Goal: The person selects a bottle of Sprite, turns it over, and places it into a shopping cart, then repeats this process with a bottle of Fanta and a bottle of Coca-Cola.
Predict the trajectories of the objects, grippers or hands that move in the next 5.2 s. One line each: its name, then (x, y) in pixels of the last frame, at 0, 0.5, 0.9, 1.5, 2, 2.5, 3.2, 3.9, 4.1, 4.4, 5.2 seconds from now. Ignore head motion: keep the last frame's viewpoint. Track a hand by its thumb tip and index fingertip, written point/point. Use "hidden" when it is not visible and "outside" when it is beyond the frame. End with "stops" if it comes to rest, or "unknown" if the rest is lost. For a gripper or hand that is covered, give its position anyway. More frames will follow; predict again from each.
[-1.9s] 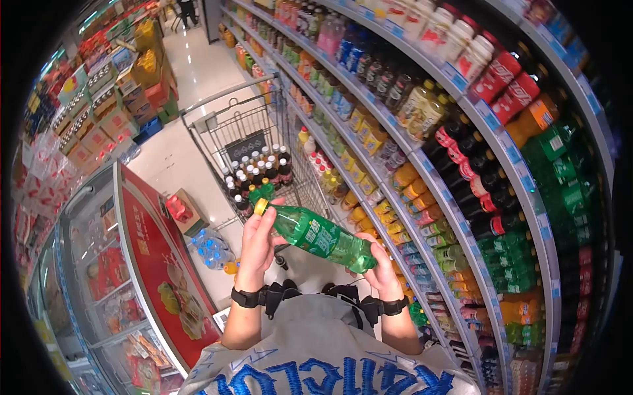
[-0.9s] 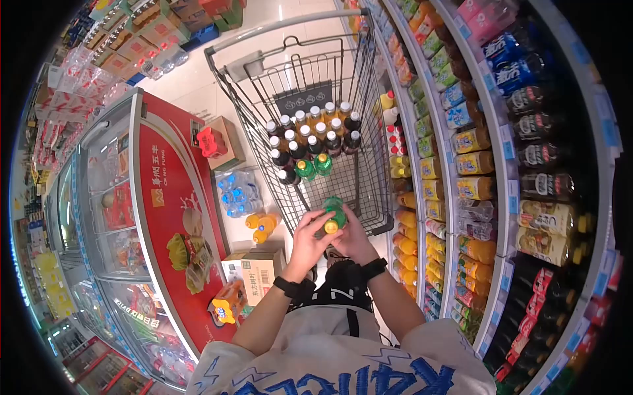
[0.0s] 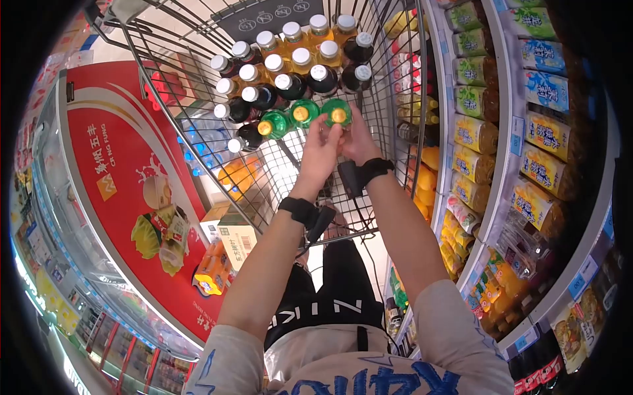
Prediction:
left hand: (339, 128)/(329, 117) (341, 138)/(327, 123) (321, 231)/(325, 223) (309, 354)/(317, 338) outside outside unknown
right hand: (353, 103)/(334, 109) (361, 110)/(333, 119) (353, 199)/(333, 200) (345, 352)/(327, 343) outside outside unknown

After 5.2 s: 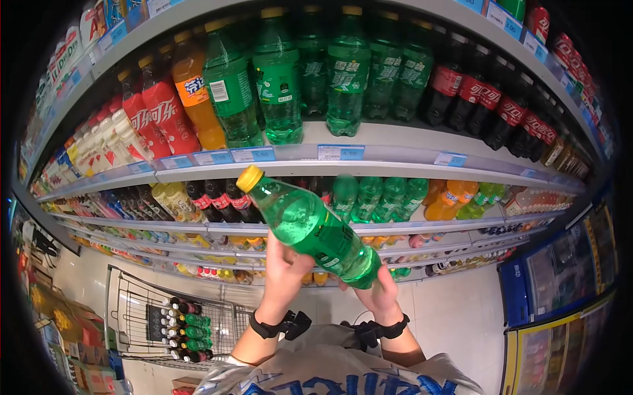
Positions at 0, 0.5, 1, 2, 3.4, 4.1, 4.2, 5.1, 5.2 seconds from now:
green Sprite bottle with yellow cap: (315, 229) (299, 241) (302, 239) (296, 238) (301, 245) (295, 237) (292, 239) (299, 236) (304, 237)
left hand: (316, 258)/(296, 217) (278, 254)/(282, 226) (283, 253)/(288, 228) (274, 253)/(283, 226) (280, 266)/(286, 235) (281, 252)/(282, 226) (275, 251)/(279, 225) (266, 245)/(280, 222) (273, 250)/(283, 224)
right hand: (384, 267)/(351, 247) (385, 256)/(338, 259) (376, 284)/(351, 249) (380, 258)/(326, 274) (367, 292)/(347, 252) (344, 295)/(341, 251) (344, 293)/(342, 251) (317, 305)/(332, 256) (318, 301)/(331, 255)

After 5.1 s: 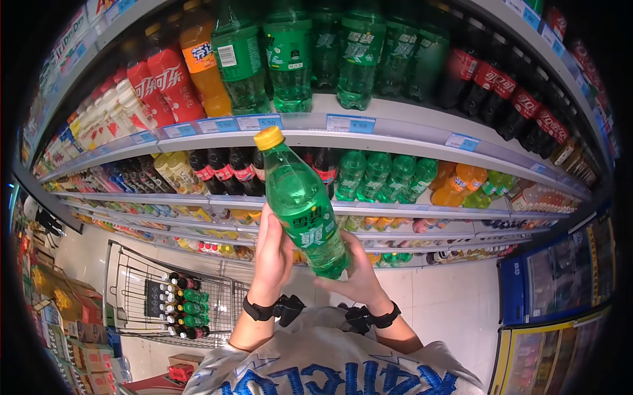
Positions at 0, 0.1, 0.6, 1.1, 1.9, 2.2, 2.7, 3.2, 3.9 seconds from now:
green Sprite bottle with yellow cap: (303, 207) (308, 209) (345, 243) (314, 241) (355, 252) (339, 263) (262, 301) (205, 351) (191, 306)
left hand: (267, 215)/(284, 192) (274, 220)/(287, 194) (331, 266)/(330, 221) (278, 203)/(286, 180) (324, 235)/(343, 232) (300, 246)/(310, 236) (213, 305)/(198, 293) (163, 366)/(163, 358) (174, 308)/(167, 302)
right hand: (317, 282)/(336, 231) (318, 278)/(335, 230) (320, 272)/(325, 240) (336, 312)/(354, 247) (368, 281)/(387, 232) (371, 292)/(373, 246) (297, 318)/(291, 301) (218, 349)/(218, 345) (181, 296)/(178, 305)

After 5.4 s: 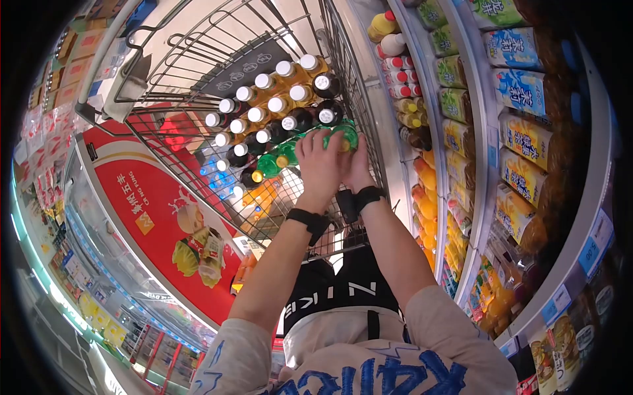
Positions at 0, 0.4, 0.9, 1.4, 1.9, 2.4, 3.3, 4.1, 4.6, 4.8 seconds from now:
left hand: (345, 154)/(342, 134) (328, 177)/(309, 149) (321, 295)/(313, 273) (326, 372)/(328, 358) outside outside unknown
right hand: (360, 135)/(337, 135) (364, 147)/(341, 157) (370, 242)/(354, 233) (365, 361)/(350, 349) outside outside unknown

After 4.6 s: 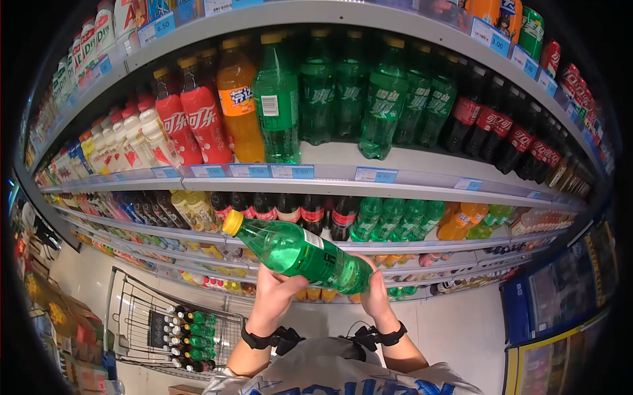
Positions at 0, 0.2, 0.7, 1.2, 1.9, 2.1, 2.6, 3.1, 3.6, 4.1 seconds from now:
green Sprite bottle with yellow cap: (302, 254) (307, 267) (303, 266) (300, 269) (302, 264) (311, 249) (302, 255) (298, 254) (304, 244) (301, 253)
left hand: (307, 278)/(297, 247) (319, 299)/(303, 256) (279, 296)/(295, 259) (267, 283)/(283, 256) (272, 279)/(284, 250) (287, 273)/(291, 243) (290, 280)/(294, 252) (291, 282)/(289, 249) (289, 273)/(288, 244) (288, 277)/(283, 243)
right hand: (376, 278)/(349, 258) (391, 265)/(340, 270) (373, 300)/(361, 264) (380, 287)/(335, 284) (378, 275)/(333, 283) (374, 298)/(336, 281) (380, 275)/(331, 289) (359, 298)/(348, 263) (375, 290)/(339, 271) (369, 273)/(326, 284)

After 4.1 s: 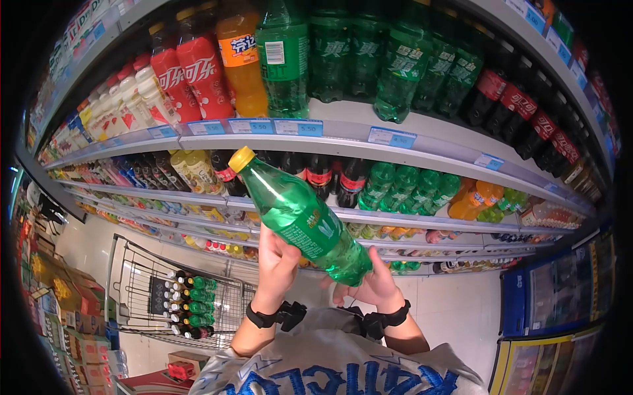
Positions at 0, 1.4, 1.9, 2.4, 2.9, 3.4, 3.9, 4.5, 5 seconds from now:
green Sprite bottle with yellow cap: (304, 219) (347, 243) (331, 237) (348, 253) (365, 258) (313, 277) (242, 337) (191, 369) (178, 349)
left hand: (285, 246)/(283, 207) (339, 285)/(322, 204) (315, 226)/(303, 185) (311, 231)/(335, 225) (312, 235)/(328, 227) (266, 286)/(265, 265) (205, 345)/(203, 342) (175, 384)/(172, 375) (173, 355)/(164, 351)
right hand: (377, 247)/(329, 256) (337, 298)/(335, 250) (363, 327)/(367, 251) (367, 321)/(378, 233) (425, 285)/(387, 249) (368, 288)/(345, 270) (283, 325)/(277, 317) (199, 339)/(203, 336) (182, 335)/(184, 343)

